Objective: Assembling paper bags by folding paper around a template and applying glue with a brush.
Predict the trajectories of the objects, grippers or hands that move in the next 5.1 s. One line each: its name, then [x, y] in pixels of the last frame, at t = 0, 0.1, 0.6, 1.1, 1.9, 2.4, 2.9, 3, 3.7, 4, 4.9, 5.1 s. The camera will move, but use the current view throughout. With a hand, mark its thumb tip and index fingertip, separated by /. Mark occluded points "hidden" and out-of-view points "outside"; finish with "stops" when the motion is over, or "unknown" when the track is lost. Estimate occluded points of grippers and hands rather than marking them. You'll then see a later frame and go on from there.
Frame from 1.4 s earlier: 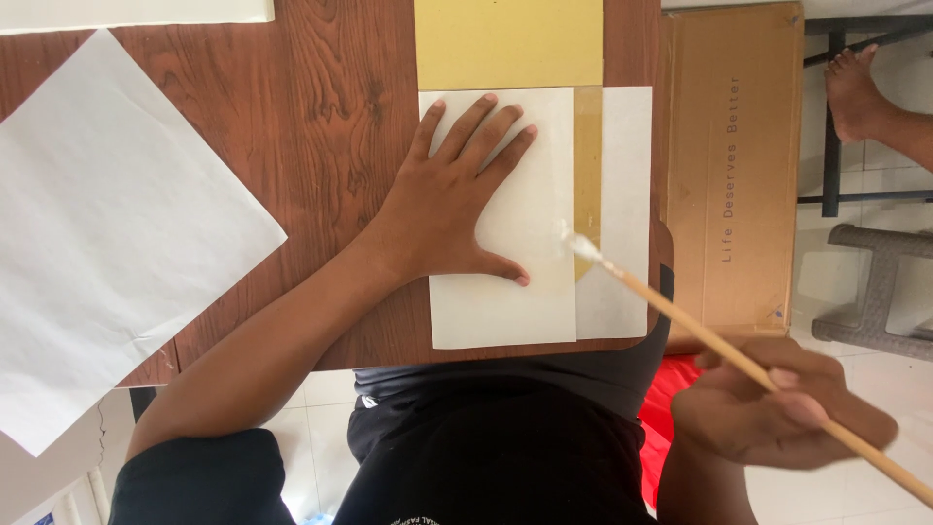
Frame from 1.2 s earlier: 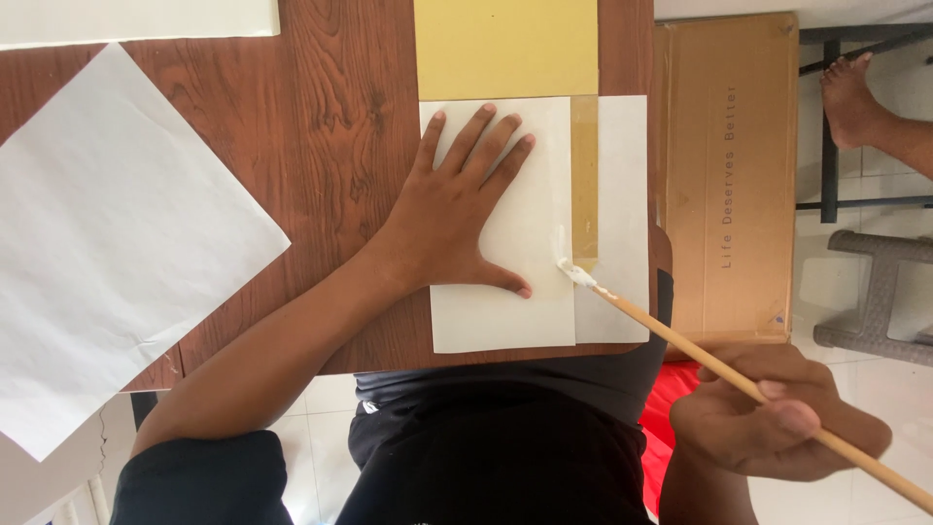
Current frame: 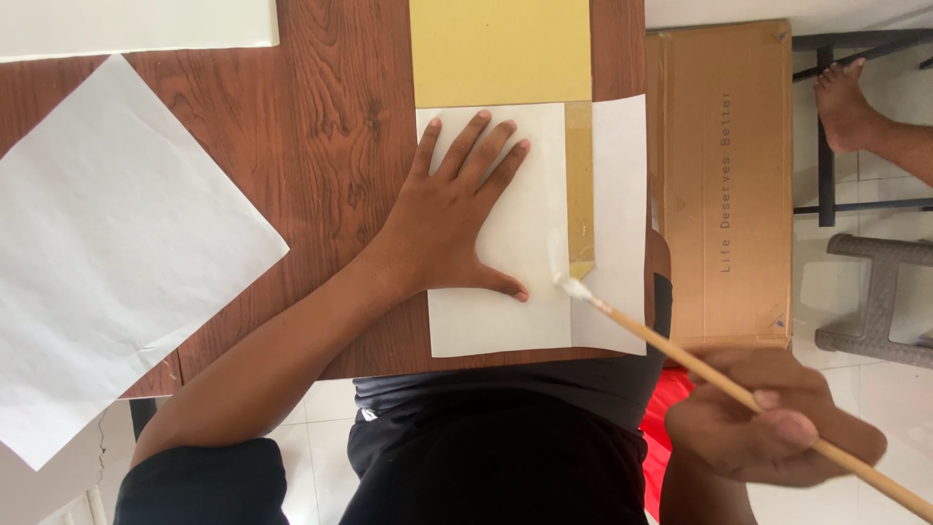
wooden-handled glue brush: [751, 401] [744, 384] [734, 414] [728, 426] [734, 243] [708, 202] [662, 443] [670, 452] [676, 473] [679, 449] [711, 467] [713, 448]
right hand: [818, 411]/[787, 394] [797, 398]/[770, 387] [801, 422]/[779, 415] [823, 458]/[786, 449] [747, 194]/[748, 230] [699, 168]/[705, 219] [718, 446]/[729, 488] [717, 444]/[738, 495] outside [766, 514]/[740, 485] [781, 458]/[746, 508] [796, 500]/[758, 473]

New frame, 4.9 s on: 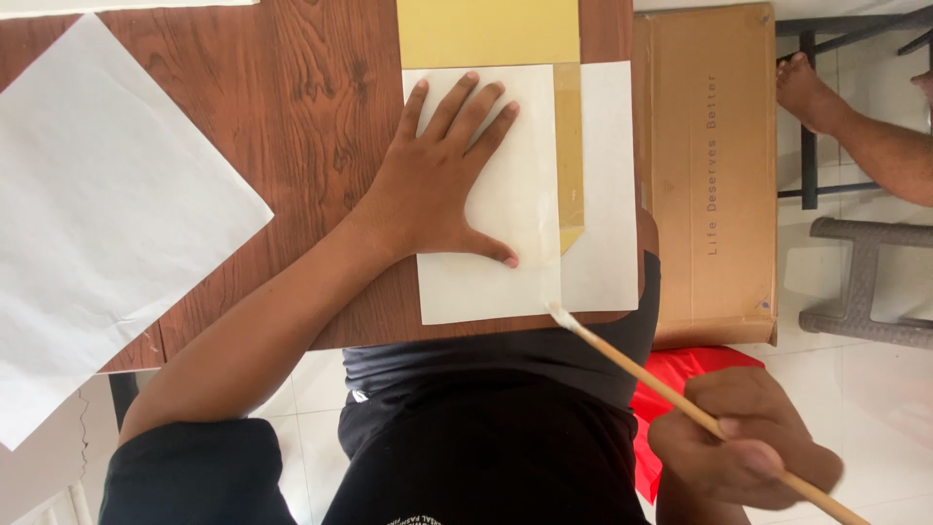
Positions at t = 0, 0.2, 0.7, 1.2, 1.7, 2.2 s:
wooden-handled glue brush: [707, 421] [709, 401] [808, 27] outside outside outside
left hand: [517, 272]/[510, 105] [517, 271]/[511, 105] [516, 263]/[508, 109] [501, 156]/[497, 113] [493, 132]/[484, 108] [501, 171]/[489, 116]
right hand: [774, 411]/[742, 462] [791, 447]/[753, 427] outside outside outside outside

